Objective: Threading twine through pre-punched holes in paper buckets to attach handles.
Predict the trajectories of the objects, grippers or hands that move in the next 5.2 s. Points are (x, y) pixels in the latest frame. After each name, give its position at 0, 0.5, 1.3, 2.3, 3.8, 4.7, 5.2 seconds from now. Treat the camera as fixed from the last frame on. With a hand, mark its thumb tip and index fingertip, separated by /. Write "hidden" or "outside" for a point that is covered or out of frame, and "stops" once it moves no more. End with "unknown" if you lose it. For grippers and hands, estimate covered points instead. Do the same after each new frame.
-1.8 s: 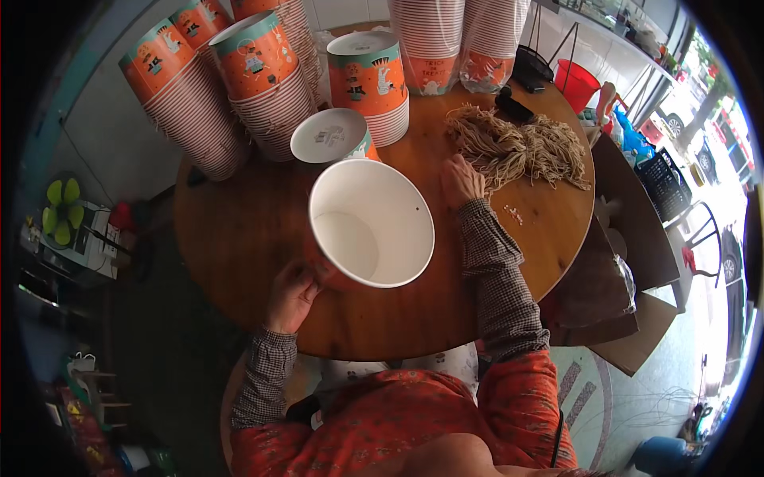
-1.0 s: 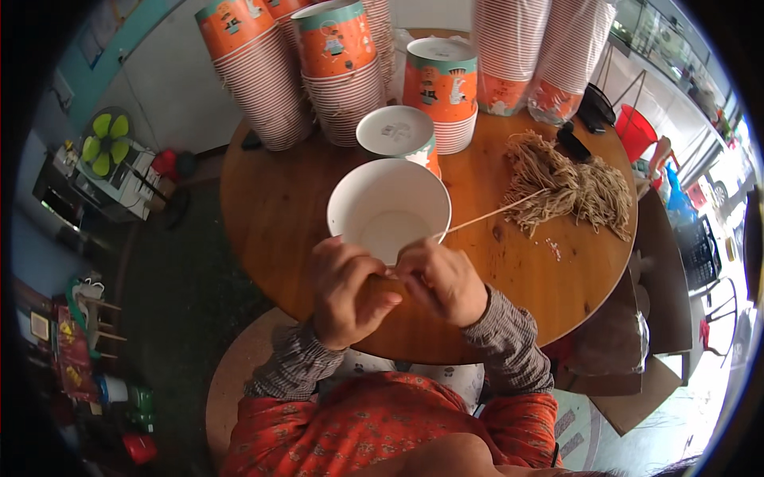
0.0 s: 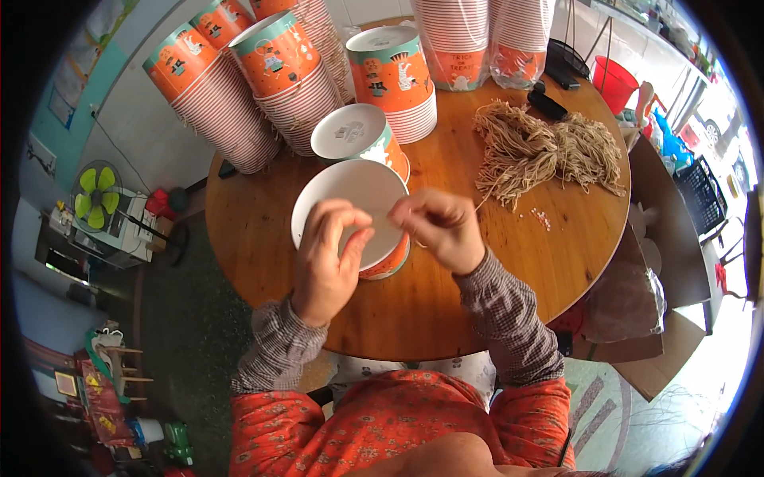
orange paper bucket: (358, 215) (362, 234) (360, 234) (361, 236) (342, 228) (343, 220) (343, 221)
single strand of twine: (400, 217) (427, 239) (428, 239) (433, 240) (468, 226) (477, 221) (476, 222)
left hand: (365, 230)/(362, 221) (393, 181)/(398, 173) (393, 188)/(400, 176) (394, 206)/(393, 200) (358, 238)/(362, 212) (379, 209)/(367, 219) (378, 211)/(372, 208)
right hand: (399, 220)/(397, 217) (429, 183)/(423, 185) (419, 194)/(414, 197) (410, 199)/(407, 201) (377, 226)/(375, 228) (389, 218)/(387, 214) (388, 215)/(388, 212)

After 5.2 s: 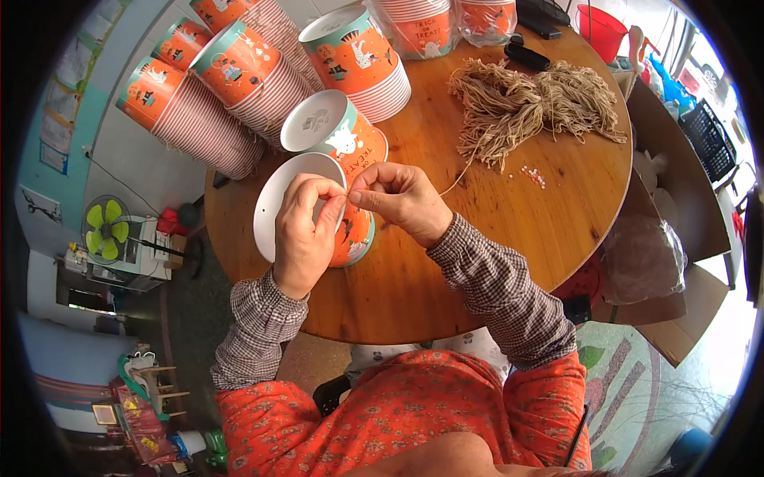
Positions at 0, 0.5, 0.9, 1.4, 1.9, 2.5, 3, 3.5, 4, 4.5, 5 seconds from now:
orange paper bucket: (318, 211) (311, 209) (313, 209) (316, 206) (314, 206) (299, 205) (312, 203) (322, 199) (331, 193) (321, 196) (321, 196)
single strand of twine: (448, 190) (434, 200) (431, 202) (431, 203) (436, 201) (433, 174) (363, 182) (376, 185) (426, 187) (382, 162) (383, 165)
left hand: (342, 196)/(334, 194) (339, 226)/(331, 207) (333, 221)/(327, 194) (335, 215)/(337, 194) (337, 204)/(341, 200) (348, 192)/(347, 182) (355, 195)/(356, 193) (366, 188)/(370, 191) (380, 178)/(386, 186) (363, 158)/(373, 166) (369, 164)/(376, 174)
right hand: (352, 198)/(354, 194) (354, 203)/(354, 203) (351, 206)/(351, 205) (352, 207)/(360, 203) (353, 202)/(359, 196) (358, 197)/(358, 191) (365, 188)/(363, 180) (389, 184)/(381, 167) (403, 144)/(401, 132) (398, 172)/(402, 160) (398, 176)/(397, 169)

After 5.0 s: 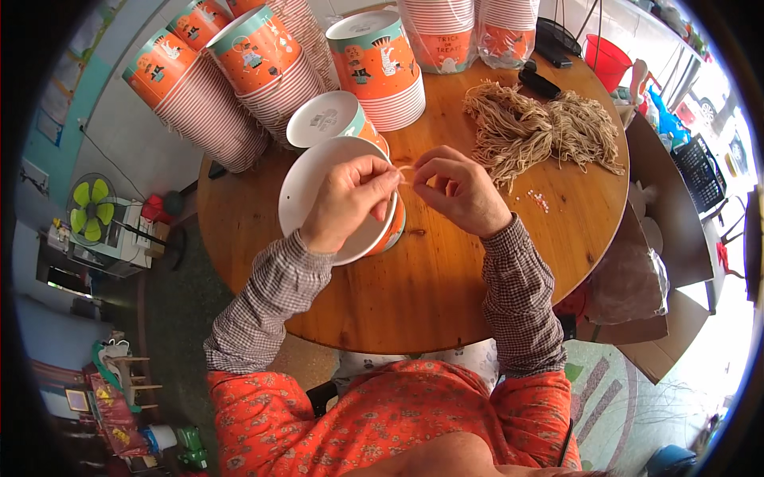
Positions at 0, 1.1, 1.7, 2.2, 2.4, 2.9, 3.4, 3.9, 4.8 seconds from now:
orange paper bucket: (341, 200) (308, 219) (308, 219) (306, 220) (309, 221) (316, 221) (319, 217) (308, 221) (309, 220)
single strand of twine: (407, 176) (391, 223) (384, 218) (398, 230) (400, 236) (403, 238) (392, 226) (375, 222) (375, 224)
left hand: (395, 173)/(399, 184) (378, 218)/(379, 214) (379, 223)/(375, 211) (379, 223)/(375, 217) (383, 228)/(379, 222) (387, 238)/(383, 232) (381, 232)/(381, 218) (367, 224)/(367, 221) (365, 223)/(364, 219)
right hand: (420, 188)/(419, 181) (389, 217)/(388, 212) (386, 218)/(383, 212) (392, 204)/(393, 211) (388, 212)/(392, 223) (397, 222)/(404, 221) (394, 211)/(394, 217) (378, 224)/(379, 222) (380, 220)/(380, 225)

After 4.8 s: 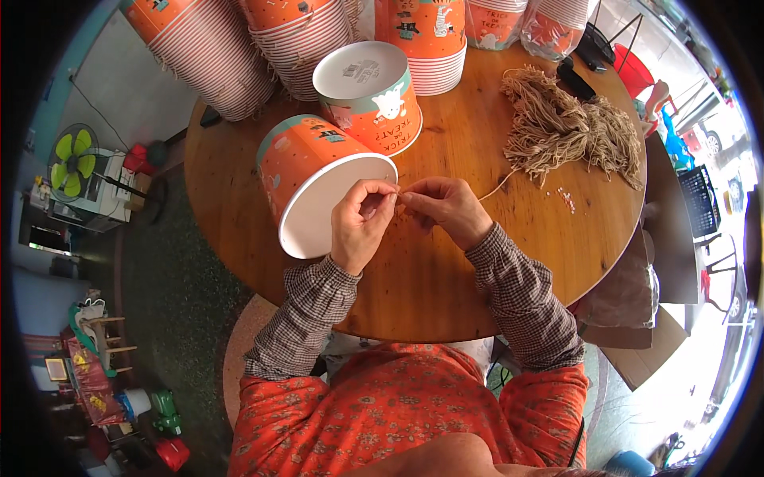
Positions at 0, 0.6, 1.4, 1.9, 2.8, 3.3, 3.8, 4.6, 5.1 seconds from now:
single strand of twine: (400, 197) (406, 199) (400, 192) (396, 199) (403, 200) (401, 201) (399, 196) (399, 207) (414, 219)
right hand: (407, 193)/(403, 198) (410, 186)/(406, 200) (406, 194)/(404, 197) (396, 209)/(400, 205) (410, 188)/(404, 193) (405, 192)/(400, 198) (399, 197)/(399, 199) (403, 196)/(404, 192) (412, 187)/(417, 182)

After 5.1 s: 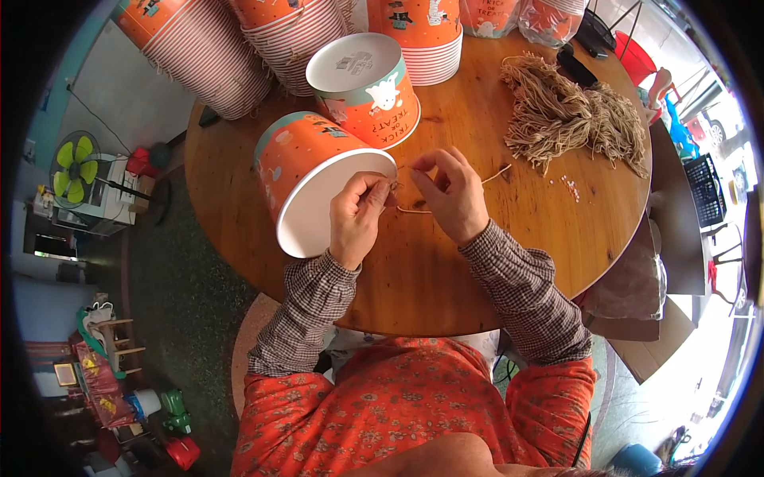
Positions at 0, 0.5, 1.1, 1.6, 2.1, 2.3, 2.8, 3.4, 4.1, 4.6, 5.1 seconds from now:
single strand of twine: (415, 211) (400, 203) (401, 192) (406, 208) (406, 202) (410, 209) (403, 203) (406, 208) (410, 209) (419, 209) (417, 214)
left hand: (387, 184)/(391, 186) (392, 187)/(393, 187) (390, 184)/(395, 184) (388, 183)/(390, 182) (390, 185)/(392, 185) (386, 183)/(390, 184) (387, 183)/(390, 183) (396, 191)/(394, 185) (396, 193)/(395, 187) (402, 195)/(398, 190) (407, 198)/(402, 194)
right hand: (411, 178)/(417, 172) (407, 196)/(408, 187) (411, 182)/(410, 181) (404, 191)/(404, 181) (403, 198)/(407, 188) (411, 210)/(412, 194) (401, 201)/(409, 189) (410, 185)/(410, 184) (413, 182)/(414, 184) (419, 179)/(422, 178) (414, 184)/(415, 177)

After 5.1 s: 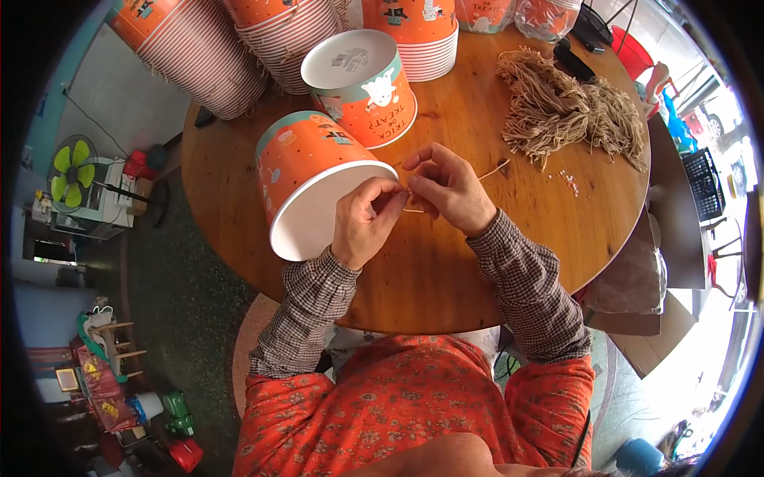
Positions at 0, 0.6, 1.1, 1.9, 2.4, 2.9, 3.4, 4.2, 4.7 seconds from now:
orange paper bucket: (321, 182) (318, 185) (316, 182) (317, 211) (413, 157) (398, 157) (379, 172) (332, 199) (300, 210)
single strand of twine: (414, 211) (424, 211) (436, 198) (481, 186) (484, 171) (456, 187) (449, 212) (423, 228) (349, 234)
left hand: (404, 195)/(399, 191) (399, 199)/(400, 191) (397, 200)/(399, 194) (441, 253)/(440, 215) (441, 225)/(449, 225) (450, 194)/(455, 194) (410, 222)/(425, 234) (407, 235)/(406, 245) (410, 243)/(397, 243)
right hand: (412, 181)/(412, 174) (422, 177)/(420, 171) (459, 181)/(453, 173) (529, 189)/(530, 182) (542, 117)/(540, 105) (462, 177)/(458, 179) (465, 208)/(464, 208) (445, 228)/(438, 223) (417, 228)/(406, 227)

